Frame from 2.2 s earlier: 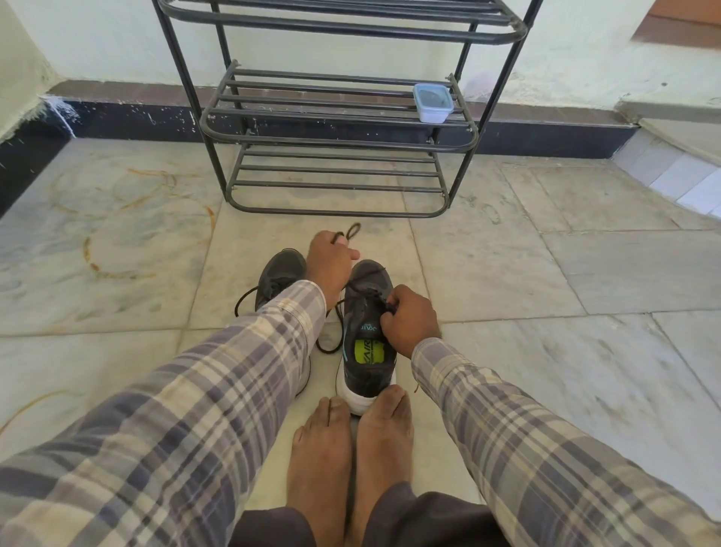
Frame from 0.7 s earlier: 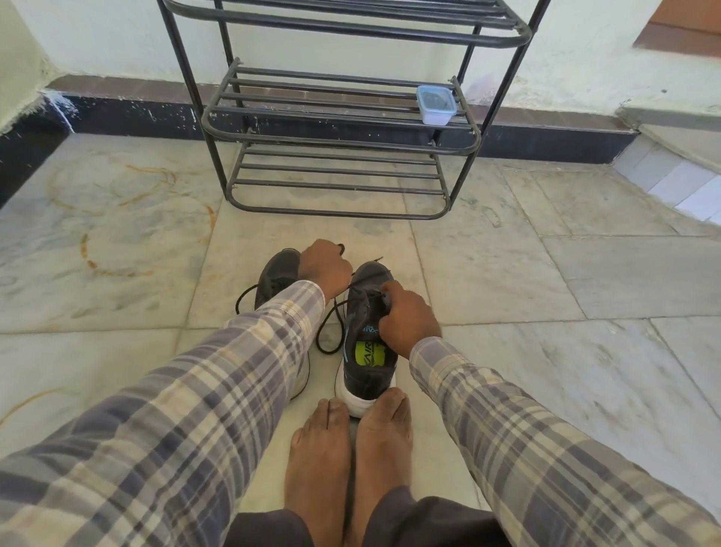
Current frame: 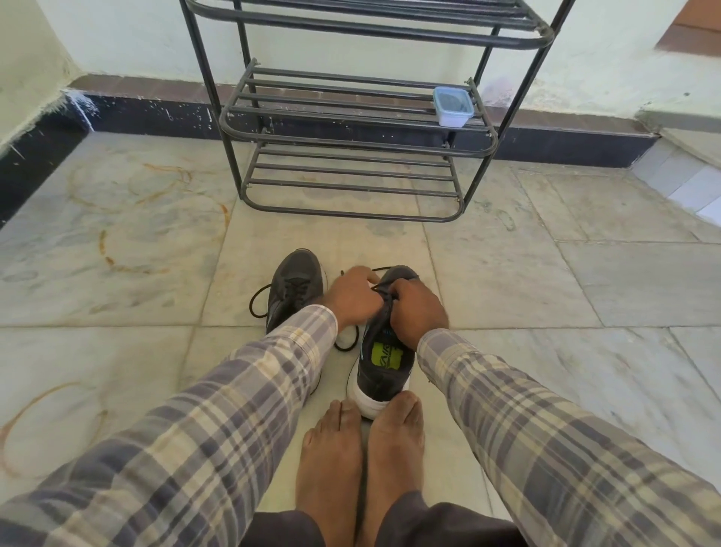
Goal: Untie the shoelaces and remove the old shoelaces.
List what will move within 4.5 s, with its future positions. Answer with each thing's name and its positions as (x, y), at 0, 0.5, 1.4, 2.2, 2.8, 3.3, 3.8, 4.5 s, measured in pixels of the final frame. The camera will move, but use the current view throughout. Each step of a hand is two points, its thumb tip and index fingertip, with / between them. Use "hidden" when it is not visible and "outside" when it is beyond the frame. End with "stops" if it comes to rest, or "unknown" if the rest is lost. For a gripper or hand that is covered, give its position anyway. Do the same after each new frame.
black shoelace: (377, 289) (396, 287) (386, 287) (394, 285) (414, 289) (397, 293) (368, 273) (403, 293)
left hand: (376, 302)/(380, 283) (374, 315)/(379, 302) (377, 317)/(378, 303) (376, 318)/(377, 300) (376, 318)/(376, 301) (377, 317)/(379, 295) (397, 301)/(403, 292) (406, 284)/(400, 274)
right hand: (395, 301)/(392, 296) (418, 286)/(418, 293) (401, 300)/(404, 281) (415, 264)/(413, 282) (456, 260)/(452, 277) (418, 298)/(441, 288) (406, 314)/(418, 306) (412, 318)/(414, 307)

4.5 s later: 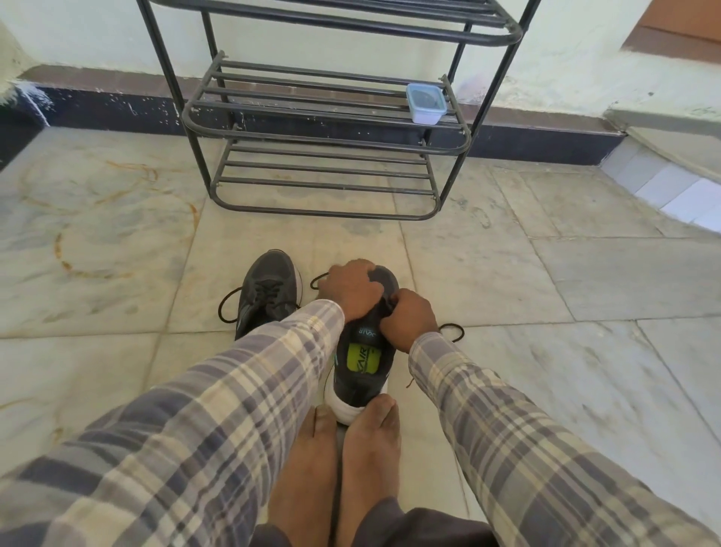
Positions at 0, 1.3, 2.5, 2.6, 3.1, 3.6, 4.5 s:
black shoelace: (377, 293) (385, 286) (379, 284) (375, 268) (384, 293) (404, 267) (343, 272)
left hand: (380, 285)/(376, 274) (386, 269)/(395, 278) (384, 273)/(379, 281) (372, 257)/(378, 265) (378, 290)/(374, 283) (401, 271)/(400, 274) (364, 313)/(367, 303)
right hand: (388, 319)/(389, 308) (387, 320)/(389, 308) (385, 321)/(389, 308) (385, 321)/(389, 306) (386, 320)/(388, 309) (388, 321)/(389, 307) (378, 307)/(377, 276)

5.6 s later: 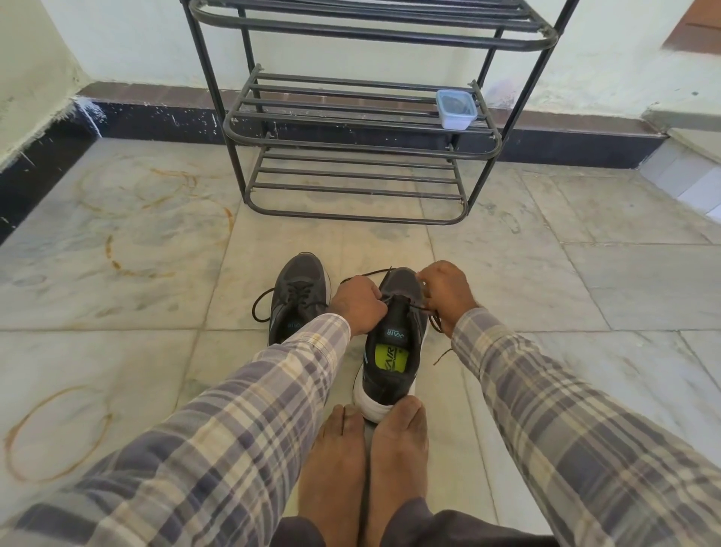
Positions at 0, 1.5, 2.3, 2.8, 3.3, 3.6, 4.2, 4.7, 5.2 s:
black sneaker with white sole: (393, 342) (394, 343) (394, 344) (393, 342) (416, 333) (405, 358) (414, 336) (374, 311) (374, 311)
black sneaker with white sole: (299, 307) (299, 307) (299, 307) (299, 307) (299, 307) (284, 323) (278, 339) (300, 335) (305, 336)
black shoelace: (426, 310) (428, 308) (454, 330) (453, 328) (475, 369) stops
black shoelace: (294, 293) (294, 293) (294, 293) (294, 293) (294, 293) (294, 293) (294, 293) (294, 293) (321, 296)
left hand: (381, 305)/(385, 304) (380, 302)/(381, 298) (380, 305)/(381, 300) (382, 315)/(376, 311) (405, 307)/(396, 310) (338, 258)/(333, 282) (284, 302)/(278, 298) (305, 317)/(310, 275) (314, 317)/(310, 290)
right hand: (420, 277)/(425, 281) (416, 269)/(426, 282) (454, 318)/(474, 310) (482, 329)/(485, 319) (482, 337)/(497, 326) (367, 292)/(393, 272) (418, 326)/(411, 306) (335, 315)/(333, 292) (332, 307)/(327, 292)

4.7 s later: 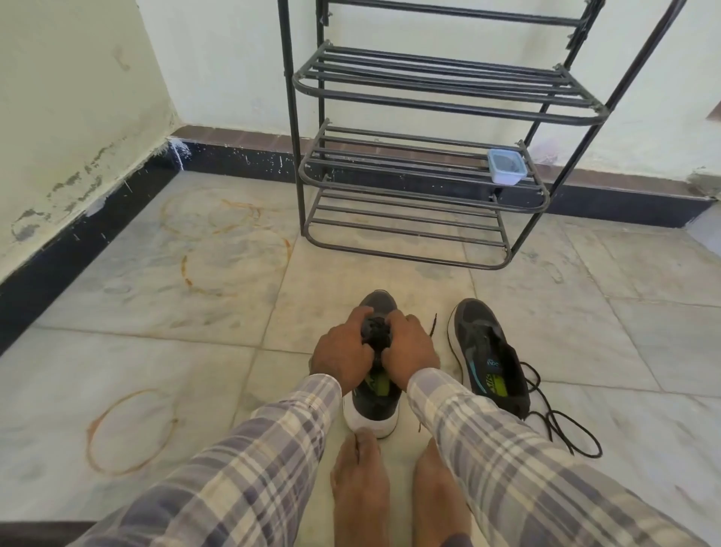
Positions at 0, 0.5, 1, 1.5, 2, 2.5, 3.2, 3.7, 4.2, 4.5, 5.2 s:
black sneaker with white sole: (375, 362) (380, 362) (381, 360) (389, 362) (394, 365) (395, 365) (394, 361) (398, 363) (388, 363) stops
black shoelace: (377, 327) (376, 328) (393, 333) (402, 325) (403, 328) (408, 331) (419, 323) (405, 333) (387, 329) (387, 327) (374, 323)
left hand: (363, 346)/(369, 307) (370, 346)/(368, 321) (369, 349)/(367, 320) (370, 349)/(370, 322) (373, 349)/(371, 321) (374, 349)/(373, 324) (367, 353)/(384, 320) (389, 349)/(390, 330) (367, 321)/(376, 328) (387, 315)/(393, 305) (360, 305)/(371, 308)
right hand: (388, 347)/(387, 325) (387, 339)/(382, 325) (400, 326)/(398, 323) (394, 303)/(393, 313) (403, 319)/(411, 328) (425, 292)/(419, 302) (442, 293)/(440, 302) (399, 362)/(403, 318) (399, 360)/(407, 327) stops

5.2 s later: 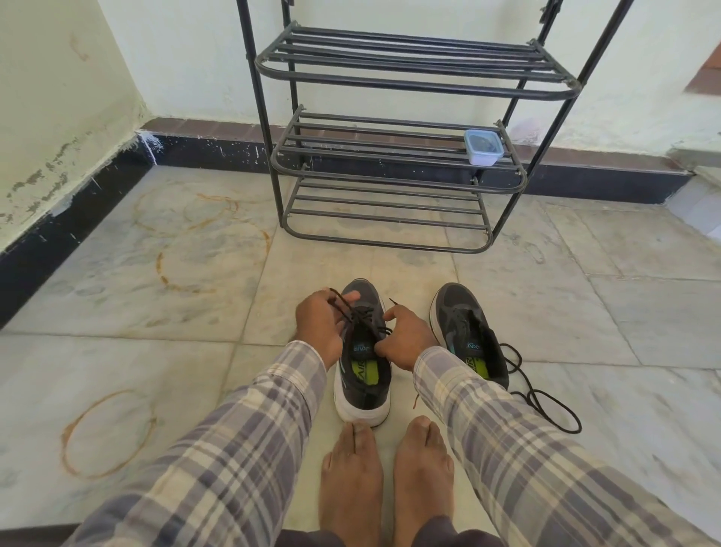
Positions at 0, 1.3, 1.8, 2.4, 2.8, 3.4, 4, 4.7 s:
black shoelace: (350, 311) (331, 316) (360, 316) (376, 322) (355, 316) (369, 318) (356, 308) (360, 313)
left hand: (335, 295)/(346, 296) (306, 302)/(306, 298) (342, 309)/(343, 299) (366, 320)/(367, 307) (340, 303)/(343, 297) (355, 310)/(352, 305) (340, 284)/(337, 272) (340, 312)/(339, 302)
right hand: (378, 347)/(384, 318) (380, 346)/(382, 320) (378, 344)/(385, 331) (387, 340)/(383, 336) (389, 342)/(387, 339) (388, 342)/(387, 338) (386, 342)/(386, 338) (373, 335)/(365, 300)

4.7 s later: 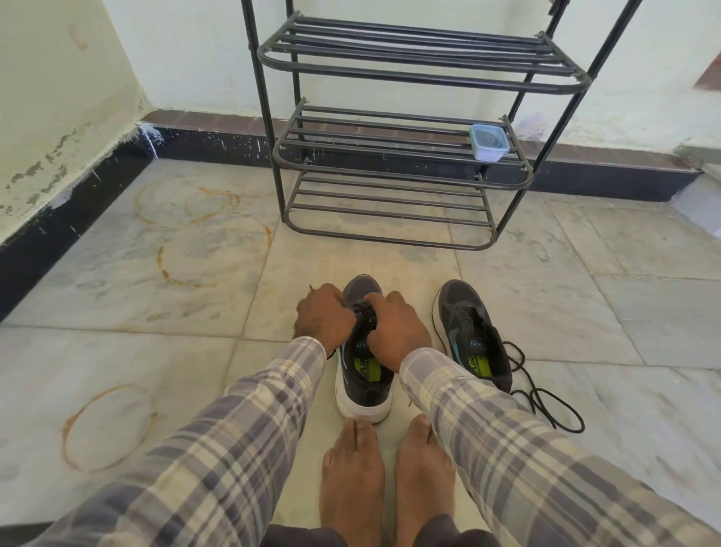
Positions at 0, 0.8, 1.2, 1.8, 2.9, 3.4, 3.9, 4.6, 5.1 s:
black shoelace: (363, 310) (364, 311) (381, 298) (395, 298) (368, 313) (368, 313) (357, 314) (388, 323) (391, 304)
left hand: (343, 309)/(342, 299) (347, 326)/(347, 310) (346, 327)/(347, 309) (348, 330)/(349, 311) (349, 334)/(350, 306) (359, 324)/(358, 300) (358, 327)/(356, 306) (358, 329)/(357, 310) (357, 330)/(357, 312)
right hand: (375, 333)/(367, 297) (370, 320)/(385, 325) (375, 270)/(372, 266) (438, 328)/(411, 327) (384, 336)/(386, 311) (387, 337)/(385, 318) (367, 313)/(358, 294) (384, 303)/(387, 305) (391, 267)/(390, 273)

